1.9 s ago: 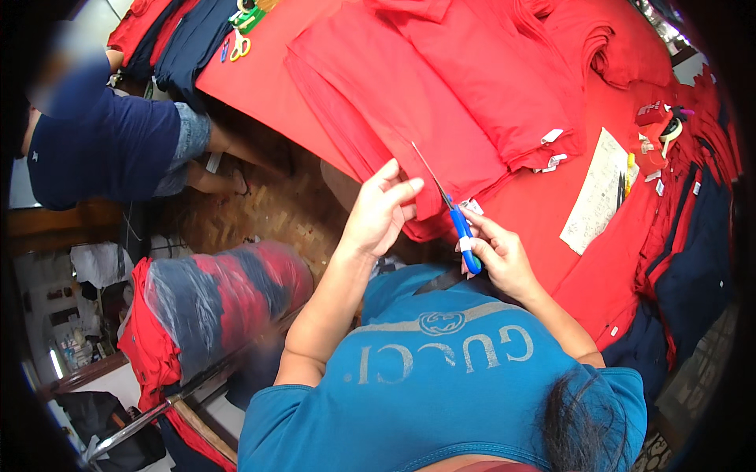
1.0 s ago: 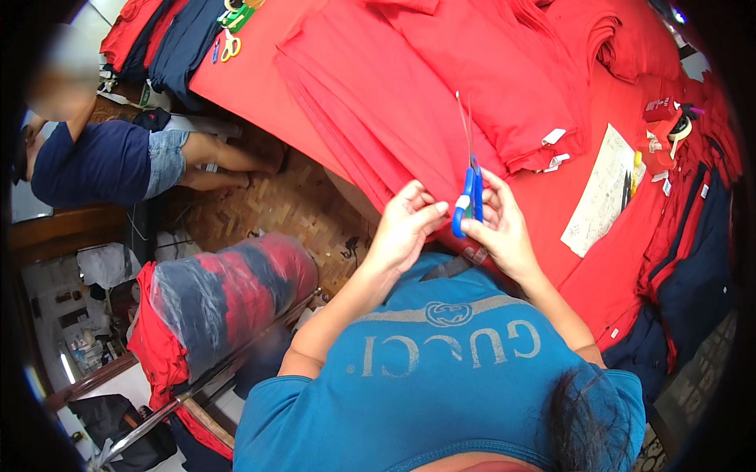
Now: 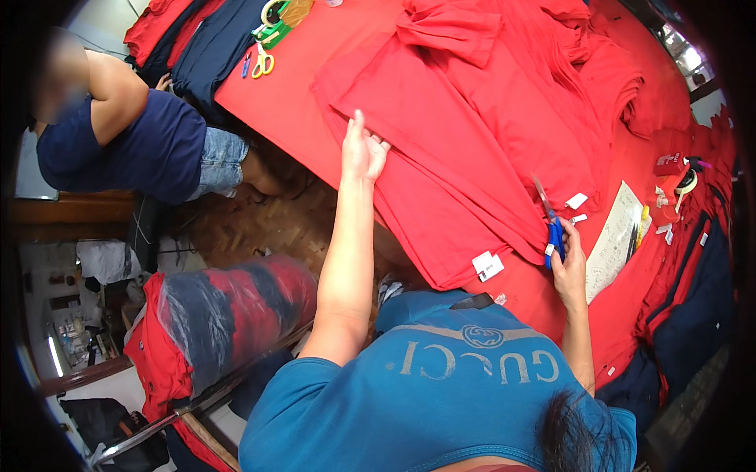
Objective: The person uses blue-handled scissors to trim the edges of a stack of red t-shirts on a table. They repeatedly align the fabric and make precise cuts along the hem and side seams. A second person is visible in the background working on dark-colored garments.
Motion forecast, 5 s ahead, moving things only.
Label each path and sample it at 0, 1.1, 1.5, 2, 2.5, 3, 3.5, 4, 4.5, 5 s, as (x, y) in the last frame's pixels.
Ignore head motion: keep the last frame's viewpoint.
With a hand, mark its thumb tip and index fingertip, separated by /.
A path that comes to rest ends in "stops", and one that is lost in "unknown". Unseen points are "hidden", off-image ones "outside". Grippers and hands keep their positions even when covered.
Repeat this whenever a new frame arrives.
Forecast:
blue-handled scissors: (553, 227) (611, 246) stops
red t-shirt: (437, 147) (466, 150) (478, 126) (461, 133) stops
left hand: (368, 113)/(373, 104) (399, 128)/(395, 119) (451, 99)/(439, 86) (445, 104)/(431, 97) (442, 106)/(429, 102) (438, 100)/(433, 90) (416, 87)/(413, 94) (414, 86)/(409, 101) (413, 90)/(412, 101) (409, 88)/(420, 82)
right hand: (555, 253)/(560, 222) (686, 222)/(686, 222) (678, 202)/(677, 204) (675, 207)/(678, 208) (669, 209)/(671, 208) (672, 219)/(678, 216) (506, 104)/(507, 97) (429, 83)/(443, 83) stops

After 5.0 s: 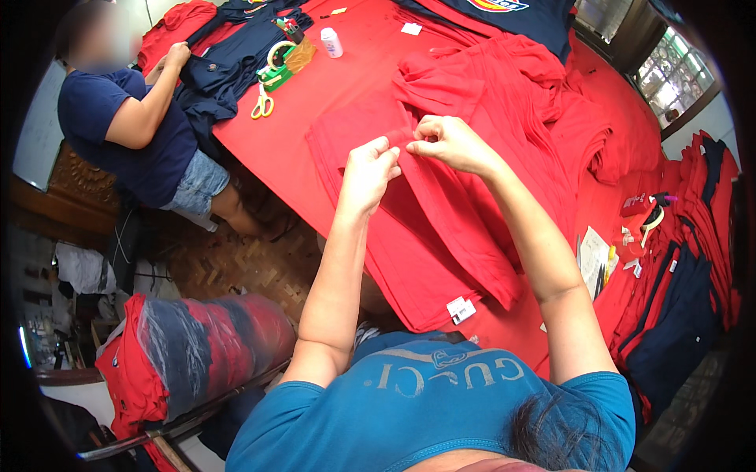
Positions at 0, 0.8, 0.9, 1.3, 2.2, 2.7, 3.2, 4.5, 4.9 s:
red t-shirt: (437, 189) (440, 190) (439, 190) (438, 190) (439, 193) (442, 189) (459, 172) (472, 191) (424, 201)
left hand: (397, 148)/(407, 143) (397, 146)/(393, 154) (397, 140)/(400, 142) (390, 140)/(394, 133) (392, 142)/(386, 151) (389, 139)/(385, 134) (444, 126)/(456, 109) (460, 128)/(463, 114) (355, 147)/(342, 131)
right hand: (414, 144)/(427, 147) (417, 141)/(421, 144) (421, 137)/(421, 142) (410, 137)/(421, 138) (406, 136)/(413, 140) (425, 131)/(428, 124) (448, 196)/(444, 189) (487, 160)/(496, 150) (581, 280)/(587, 275)

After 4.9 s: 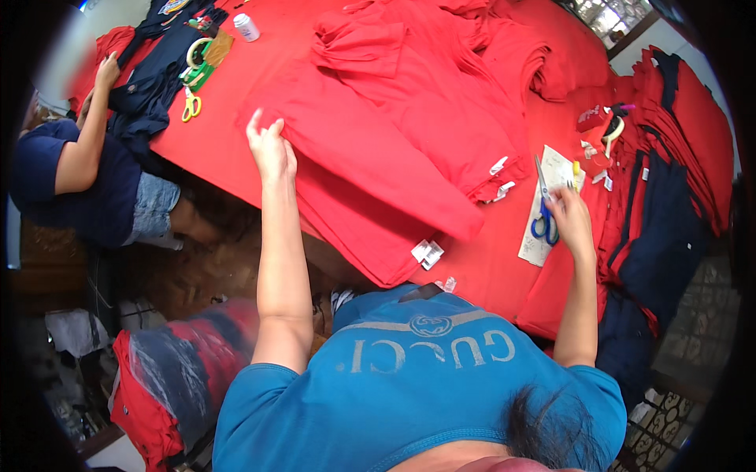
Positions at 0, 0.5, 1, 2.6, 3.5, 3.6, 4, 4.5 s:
blue-handled scissors: (545, 206) (542, 204) (550, 184) (312, 135) (322, 93) (324, 100) (354, 128) (440, 184)
red t-shirt: (366, 153) (353, 155) (354, 151) (324, 145) (326, 151) (324, 143) (322, 122) (360, 145)
left hand: (285, 116)/(269, 105) (283, 134)/(291, 129) (288, 114)/(293, 111) (298, 110)/(296, 103) (319, 125)/(312, 99) (302, 118)/(297, 98) (267, 115)/(254, 121) (290, 30)/(288, 20)
right hand: (550, 201)/(555, 195) (547, 227)/(560, 208) (548, 206)/(552, 183) (363, 175)/(361, 135) (339, 131)/(356, 96) (342, 134)/(356, 100) (385, 165)/(393, 134) (470, 205)/(478, 170)

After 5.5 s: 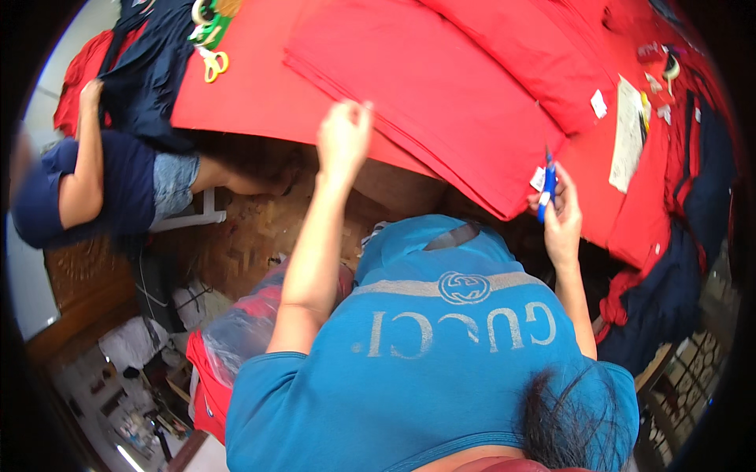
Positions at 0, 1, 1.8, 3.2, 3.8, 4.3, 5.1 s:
blue-handled scissors: (548, 184) (557, 179) (549, 223) (539, 213) (538, 197) (541, 173) (536, 188)
red t-shirt: (425, 94) (425, 94) (445, 124) (437, 109) (421, 99) (416, 73) hidden
left hand: (365, 103)/(354, 111) (409, 118)/(379, 126) (502, 204)/(494, 183) (498, 183)/(489, 162) (491, 174)/(499, 169) (322, 49)/(322, 52) (361, 92)/(337, 96)
right hand: (546, 198)/(553, 167) (550, 197)/(559, 168) (558, 245)/(555, 206) (550, 238)/(552, 205) (542, 226)/(545, 185) (549, 199)/(545, 166) (532, 203)/(537, 174)

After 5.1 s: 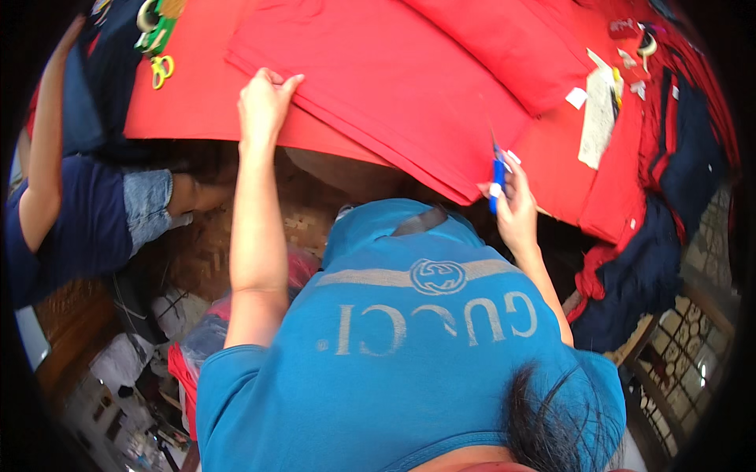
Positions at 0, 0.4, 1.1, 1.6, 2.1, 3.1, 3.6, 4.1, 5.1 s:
blue-handled scissors: (497, 171) (503, 169) (523, 175) (484, 198) (486, 201) (476, 165) (568, 121) (497, 158) (496, 195)
red t-shirt: (390, 83) (377, 82) (389, 88) (399, 82) (399, 80) (362, 70) hidden hidden hidden
red t-shirt: hidden hidden hidden hidden hidden hidden (380, 87) (386, 98) (415, 85)
left hand: (302, 79)/(278, 86) (287, 72)/(270, 83) (419, 109)/(416, 108) (445, 132)/(451, 130) (455, 145)/(458, 134) (234, 30)/(232, 33) (272, 0)/(244, 3) (404, 160)/(404, 172) (457, 164)/(453, 144)
right hand: (493, 187)/(499, 156) (501, 188)/(507, 157) (518, 200)/(526, 161) (487, 237)/(500, 193) (489, 229)/(499, 190) (507, 180)/(485, 145) (570, 137)/(577, 101) (501, 179)/(499, 141) (508, 226)/(509, 185)

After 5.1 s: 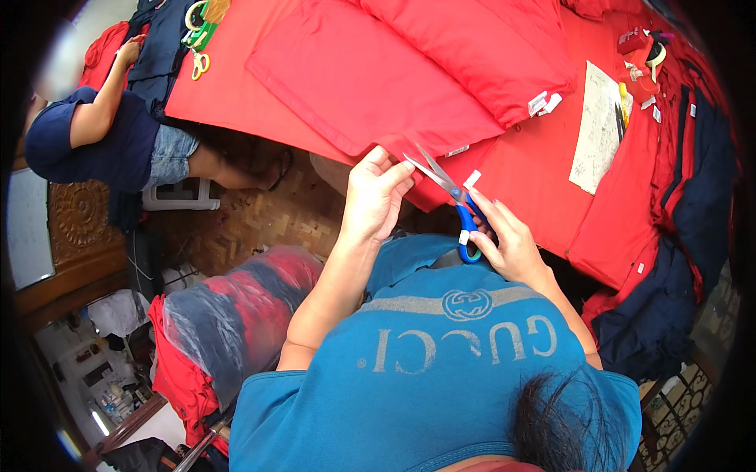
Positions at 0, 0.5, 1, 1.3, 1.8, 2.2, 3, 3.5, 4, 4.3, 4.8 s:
blue-handled scissors: (461, 201) (461, 203) (446, 156) (429, 177) (374, 121) (349, 115) (342, 105) (335, 103) (327, 91) (323, 80) (311, 72)
red t-shirt: (378, 88) (372, 90) (362, 95) (368, 94) (360, 86) (353, 75) (344, 65) (337, 65) (337, 55) (334, 50) (336, 48)
left hand: (410, 159)/(411, 141) (412, 164)/(412, 148) (413, 164)/(437, 169) (316, 96)/(326, 92) (314, 104)/(315, 95) (313, 99)/(311, 91) (309, 96)/(306, 77) (290, 81)/(288, 72) (278, 75)/(278, 61) (275, 64)/(275, 49) (271, 59)/(270, 47)
right hand: (474, 236)/(474, 190) (478, 231)/(471, 191) (449, 198)/(454, 144) (443, 198)/(430, 159) (378, 142)/(381, 109) (364, 136)/(362, 102) (355, 126)/(355, 93) (346, 123)/(347, 94) (338, 106)/(336, 80) (332, 96)/(333, 76) (320, 86)/(320, 63)

